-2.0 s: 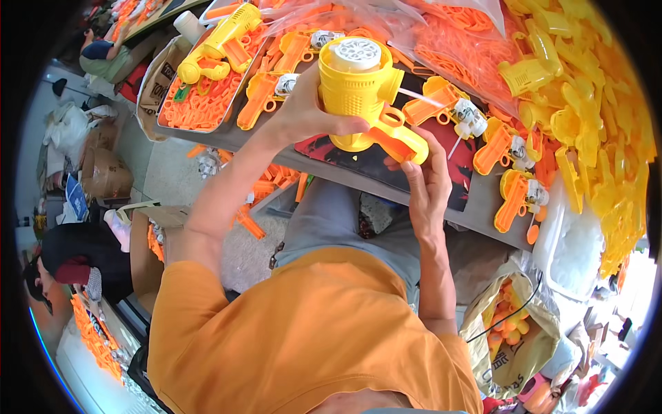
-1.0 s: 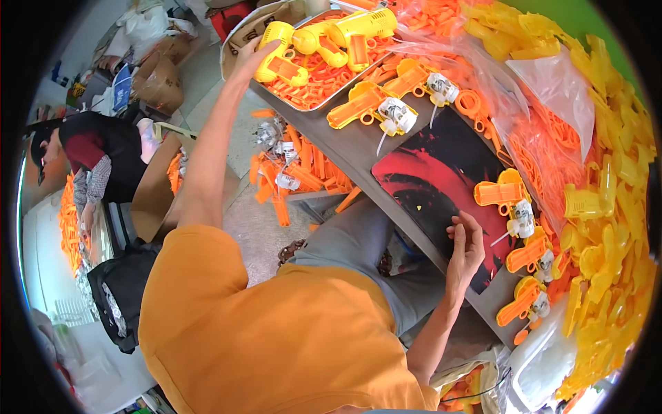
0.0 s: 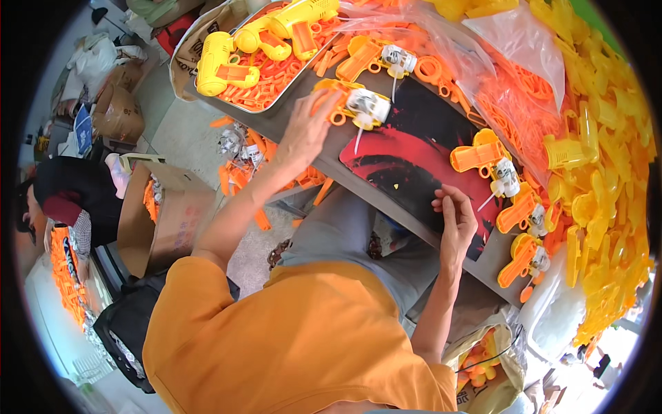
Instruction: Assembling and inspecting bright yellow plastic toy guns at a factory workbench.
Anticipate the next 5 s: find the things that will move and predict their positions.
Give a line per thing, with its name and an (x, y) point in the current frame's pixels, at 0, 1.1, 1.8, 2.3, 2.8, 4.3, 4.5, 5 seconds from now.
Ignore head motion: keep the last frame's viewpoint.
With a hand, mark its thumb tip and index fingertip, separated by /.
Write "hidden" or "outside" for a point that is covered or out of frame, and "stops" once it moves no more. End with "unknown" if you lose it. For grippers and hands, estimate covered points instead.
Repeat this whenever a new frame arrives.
toy gun body with white motor: (346, 101) (422, 170) (427, 166) (427, 166) (425, 172) (404, 181) stops
yellow plastic shell half: (569, 151) (569, 151) (573, 150) (591, 129) (578, 134) (435, 179) stops
left hand: (327, 122)/(340, 91) (379, 194)/(413, 183) (380, 197)/(413, 181) (386, 198)/(416, 183) (388, 207)/(419, 181) (407, 181)/(440, 161) (405, 184)/(438, 164) (398, 184)/(432, 163)
right hand: (447, 197)/(444, 186) (436, 200)/(447, 184) (573, 169)/(581, 169) (576, 143)/(586, 126) (593, 161)/(587, 145) (428, 203)/(451, 174) stops

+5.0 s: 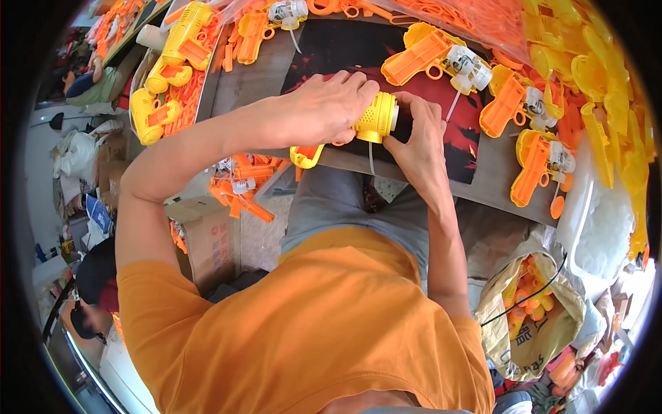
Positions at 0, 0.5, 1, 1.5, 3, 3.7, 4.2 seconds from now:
toy gun body with white motor: (336, 126) (343, 130) (346, 132) (369, 135) (331, 101) (244, 43) (244, 43)
toy gun body with white motor: (261, 25) (261, 25) (261, 25) (261, 25) (262, 26) (285, 35) (335, 95)
yellow plastic shell half: (372, 114) (378, 116) (358, 119) (370, 129) (326, 93) (243, 39) (243, 39)
left hand: (341, 133)/(369, 93) (347, 131)/(376, 91) (348, 140)/(351, 99) (362, 162)/(356, 104) (278, 43)/(248, 21) (270, 76)/(266, 35) (322, 136)/(315, 101)
right hand: (388, 139)/(395, 99) (385, 139)/(394, 90) (398, 126)/(398, 96) (358, 166)/(374, 93) (357, 127)/(360, 108) (311, 166)/(303, 122) unknown

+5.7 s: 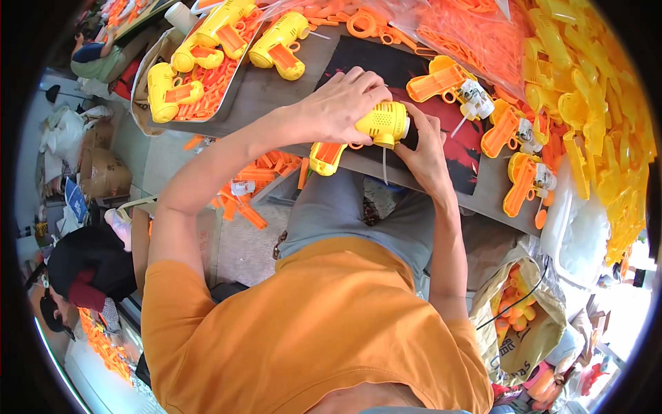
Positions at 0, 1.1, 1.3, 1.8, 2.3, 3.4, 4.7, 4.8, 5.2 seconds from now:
toy gun body with white motor: (352, 135) (345, 134) (346, 135) (345, 139) (347, 137) (347, 139) (376, 136) (381, 136) (390, 133)
yellow plastic shell half: (379, 122) (375, 125) (375, 126) (375, 129) (377, 128) (374, 133) (379, 131) (384, 132) (393, 130)
left hand: (364, 137)/(388, 96) (356, 132)/(383, 102) (355, 135)/(384, 104) (352, 140)/(377, 109) (353, 139)/(382, 106) (352, 141)/(390, 108) (377, 159)/(379, 110) (384, 158)/(383, 109) (380, 157)/(390, 103)
right hand: (394, 147)/(403, 104) (389, 149)/(398, 110) (388, 149)/(396, 108) (389, 151)/(398, 111) (399, 150)/(408, 105) (404, 120)/(405, 115) (396, 127)/(395, 110) (393, 127)/(393, 111) (388, 157)/(417, 100)

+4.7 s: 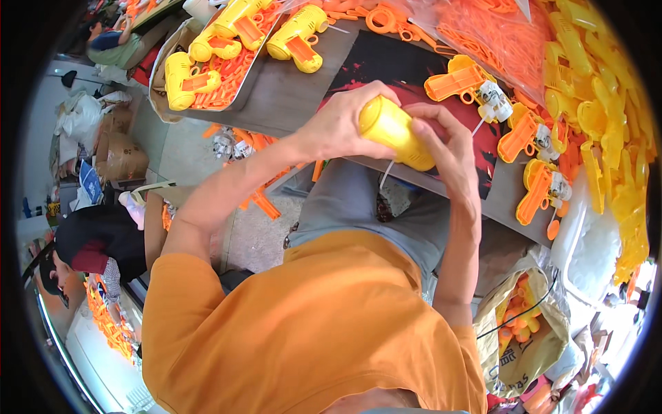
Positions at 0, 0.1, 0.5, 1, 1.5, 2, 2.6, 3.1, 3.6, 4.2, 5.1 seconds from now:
toy gun body with white motor: (393, 135) (398, 135) (407, 132) (385, 47) (364, 81) (371, 79) (344, 22) (346, 35) stops
toy gun body with white motor: (468, 85) (468, 85) (468, 85) (468, 85) (468, 85) (468, 85) (468, 85) (480, 90) (430, 114) (427, 114) (393, 139)
yellow plastic shell half: (396, 129) (401, 130) (410, 129) (372, 36) (349, 73) (360, 72) (348, 9) (345, 30) stops
yellow plastic shell half: hidden hidden hidden hidden hidden hidden hidden hidden hidden (525, 53) (422, 131)
left hand: (391, 157)/(397, 108) (398, 157)/(401, 108) (395, 155)/(408, 101) (390, 95)/(380, 21) (365, 110)/(363, 16) (374, 96)/(372, 47) (348, 15)/outside (464, 108)/(490, 81) (425, 146)/(445, 100) (453, 102)/(455, 69) (405, 145)/(434, 109)
right hand: (413, 126)/(413, 109) (410, 126)/(411, 109) (403, 156)/(436, 100) (442, 137)/(459, 91) (424, 137)/(437, 96) (423, 128)/(432, 105) (482, 126)/(483, 117) (493, 137)/(494, 129) (559, 143)/(570, 140) (564, 142)/(548, 114) (433, 154)/(447, 102)

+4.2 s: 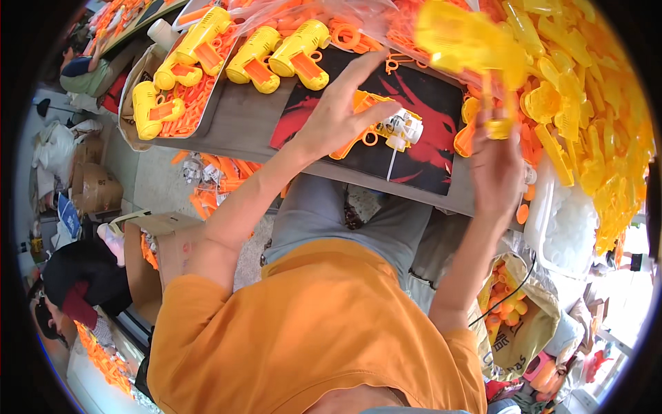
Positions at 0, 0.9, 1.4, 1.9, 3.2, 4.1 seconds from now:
toy gun body with white motor: (378, 120) (350, 147) (347, 142) (347, 142) (382, 134) (340, 92)
yellow plastic shell half: (471, 47) (378, 136) (377, 132) (377, 134) (384, 130) (324, 86)
left hand: (401, 105)/(401, 72) (362, 151)/(387, 113) (357, 145)/(378, 113) (352, 147)/(376, 115) (376, 164)/(380, 111) (332, 132)/(343, 26)
right hand: (518, 126)/(499, 102) (391, 157)/(400, 105) (390, 157)/(397, 109) (389, 156)/(397, 108) (382, 161)/(408, 103) (393, 152)/(409, 109)

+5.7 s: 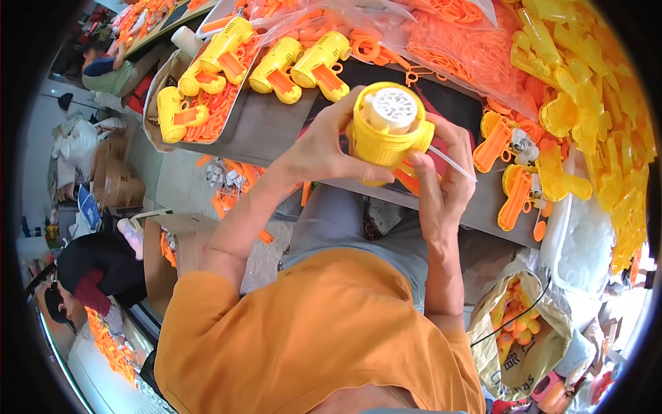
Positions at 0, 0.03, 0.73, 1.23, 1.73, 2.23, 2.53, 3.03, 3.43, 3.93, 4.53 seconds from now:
toy gun body with white motor: (389, 135) (388, 135) (367, 130) (379, 136) (372, 131) (371, 142) (371, 148) (369, 126) (390, 137) (397, 134) (389, 136)
yellow plastic shell half: (381, 140) (380, 140) (355, 125) (373, 143) (366, 138) (365, 145) (367, 138) (359, 119) (395, 129) (397, 134) (392, 136)
left hand: (391, 179)/(393, 94) (390, 177)/(390, 97) (378, 161)/(380, 109) (383, 171)/(391, 112) (388, 162)/(382, 115) (379, 179)/(384, 120) (376, 164)/(383, 111) (358, 133)/(378, 90) (388, 154)/(395, 84) (394, 160)/(388, 116) (366, 157)/(371, 84)
right hand: (405, 155)/(432, 116) (404, 159)/(432, 116) (414, 187)/(420, 158) (372, 165)/(386, 134) (368, 164)/(376, 149) (380, 152)/(392, 125) (391, 141)/(399, 123) (394, 183)/(393, 158) (416, 137)/(431, 107) (398, 164)/(426, 107) (401, 167)/(425, 121)

